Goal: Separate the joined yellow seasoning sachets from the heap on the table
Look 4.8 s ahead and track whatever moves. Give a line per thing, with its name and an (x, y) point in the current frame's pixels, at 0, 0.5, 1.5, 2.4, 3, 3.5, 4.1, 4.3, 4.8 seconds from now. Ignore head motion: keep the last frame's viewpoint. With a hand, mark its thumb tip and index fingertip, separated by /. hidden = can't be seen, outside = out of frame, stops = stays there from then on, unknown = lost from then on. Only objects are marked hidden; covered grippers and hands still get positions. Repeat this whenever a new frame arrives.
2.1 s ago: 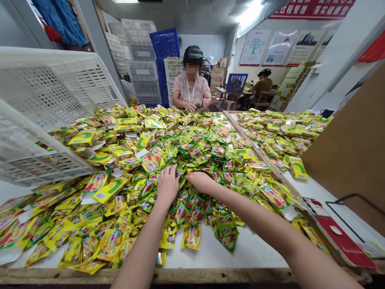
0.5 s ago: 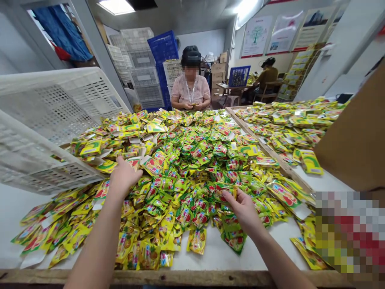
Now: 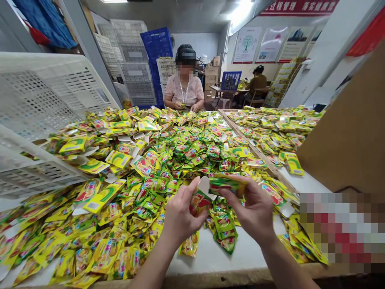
small yellow carton: (200, 200) (200, 208) (198, 204) (285, 108) hidden hidden hidden hidden hidden
yellow and green sachets: (227, 185) (213, 194) hidden hidden hidden hidden hidden hidden hidden
yellow and green sachets: hidden hidden hidden hidden hidden (222, 174) (229, 179) (228, 181) (211, 202)
left hand: (202, 206)/(199, 179) (202, 214)/(202, 190) (203, 211)/(197, 185) (179, 188)/(172, 177) (182, 189)/(177, 181) (175, 186)/(179, 179) (191, 182)/(192, 184) (190, 176)/(189, 180) (185, 198)/(184, 201)
right hand: (225, 193)/(228, 181) (213, 200)/(208, 197) (199, 204)/(200, 203) (294, 127)/(314, 115) (207, 169)/(206, 172) (220, 179)/(218, 173) (226, 180)/(227, 181) (225, 182)/(224, 181) (210, 201)/(222, 207)

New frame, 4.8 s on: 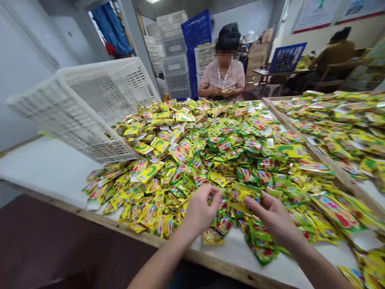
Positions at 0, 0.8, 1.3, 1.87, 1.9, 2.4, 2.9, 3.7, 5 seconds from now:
small yellow carton: (150, 172) (235, 189) (234, 201) (229, 198) (230, 197) (227, 189) (360, 67) hidden hidden
yellow and green sachets: (244, 197) (271, 182) (250, 187) hidden hidden hidden hidden hidden hidden
yellow and green sachets: hidden hidden hidden hidden hidden hidden hidden (232, 179) (268, 212)
left hand: (215, 187)/(214, 190) (245, 204)/(230, 180) (238, 208)/(232, 189) (231, 203)/(228, 187) (231, 203)/(227, 186) (226, 188)/(223, 184) (185, 171)/(177, 167) (203, 180)/(204, 174) (167, 149)/(161, 146)
right hand: (242, 196)/(256, 205) (270, 185)/(269, 176) (241, 195)/(243, 184) (225, 208)/(228, 208) (225, 206)/(228, 208) (236, 192)/(241, 181) (331, 124)/(329, 120) (234, 180)/(228, 171) (265, 215)/(260, 212)

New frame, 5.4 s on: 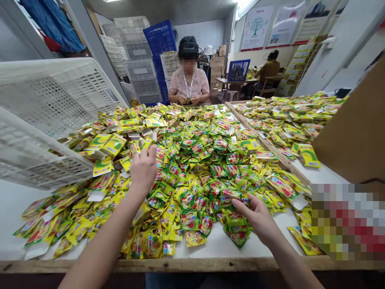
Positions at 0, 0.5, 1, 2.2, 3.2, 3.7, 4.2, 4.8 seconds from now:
small yellow carton: (142, 149) (140, 216) (211, 186) (207, 200) (306, 100) hidden hidden hidden
yellow and green sachets: (233, 197) (237, 195) (266, 173) hidden hidden hidden hidden hidden
yellow and green sachets: hidden hidden hidden hidden hidden hidden (196, 166) (204, 198)
left hand: (149, 156)/(148, 149) (144, 223)/(132, 211) (217, 198)/(204, 175) (213, 207)/(206, 191) (189, 197)/(190, 188) (177, 182)/(185, 176) (174, 174)/(178, 173) (198, 201)/(196, 207)
right hand: (232, 201)/(230, 197) (237, 200)/(238, 197) (257, 180)/(261, 171) (207, 205)/(208, 206) (283, 121)/(288, 116) (211, 175)/(206, 176) (210, 169)/(209, 167) (209, 196)/(207, 201)

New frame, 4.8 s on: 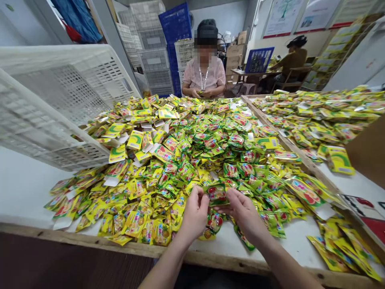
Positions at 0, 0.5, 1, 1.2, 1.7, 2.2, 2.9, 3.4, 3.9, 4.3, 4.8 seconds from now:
small yellow carton: hidden hidden (140, 157) (148, 153) (196, 180) (224, 201) (219, 200) (219, 192) hidden hidden hidden
yellow and green sachets: (217, 194) (225, 191) (225, 192) (224, 193) (242, 177) (249, 192) hidden hidden hidden hidden hidden
left hand: (209, 196)/(207, 202) (153, 152)/(144, 155) (146, 163)/(139, 156) (150, 163)/(143, 157) (201, 192)/(186, 168) (233, 207)/(223, 189) (226, 205)/(215, 189) (222, 198)/(213, 188) (198, 199)/(194, 190) (207, 180)/(204, 176) (207, 179)/(211, 179)
right hand: (223, 193)/(220, 197) (225, 191)/(225, 196) (224, 191)/(224, 197) (223, 192)/(223, 198) (245, 181)/(243, 184) (242, 196)/(235, 189) (224, 192)/(221, 196) (227, 194)/(228, 194) unknown

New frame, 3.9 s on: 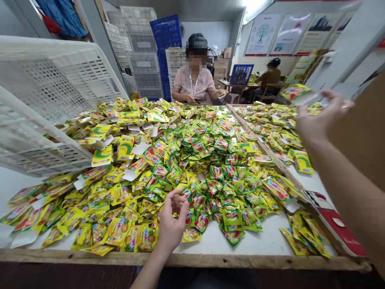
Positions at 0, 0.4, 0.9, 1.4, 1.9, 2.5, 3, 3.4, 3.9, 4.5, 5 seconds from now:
small yellow carton: hidden hidden hidden hidden (127, 163) (209, 180) (206, 195) (206, 200) (203, 195) (204, 190) (207, 198)
yellow and green sachets: hidden hidden (220, 171) (205, 193) (223, 190) (208, 209) (235, 191) (221, 193) hidden hidden hidden
left hand: (186, 200)/(182, 191) (195, 182)/(192, 178) (195, 180)/(199, 180) (200, 203)/(204, 203) (121, 167)/(128, 161) (194, 186)/(193, 175) (213, 201)/(200, 189) (213, 202)/(201, 191) (210, 202)/(199, 190) (210, 198)/(196, 178) (202, 196)/(197, 184)

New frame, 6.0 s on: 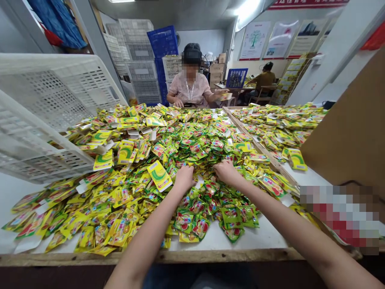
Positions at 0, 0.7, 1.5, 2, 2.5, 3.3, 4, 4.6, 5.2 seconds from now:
small yellow carton: (159, 175) (159, 175) (159, 175) (165, 161) (202, 194) (200, 198) (200, 189) (277, 111) hidden
yellow and green sachets: hidden (210, 184) (214, 190) (210, 191) (217, 180) hidden hidden hidden hidden
left hand: (199, 176)/(196, 172) (204, 179)/(201, 178) (176, 187)/(185, 179) (165, 166)/(169, 162) (210, 200)/(199, 184) (208, 202)/(197, 187) (200, 191)/(193, 181) (185, 204)/(179, 197) (191, 189)/(191, 187)
right hand: (213, 170)/(212, 171) (216, 182)/(219, 173) (213, 187)/(212, 188) (209, 187)/(210, 188) (216, 182)/(213, 177) (203, 189)/(204, 190) (204, 190)/(204, 186) (271, 115)/(282, 106) (201, 155)/(201, 149)

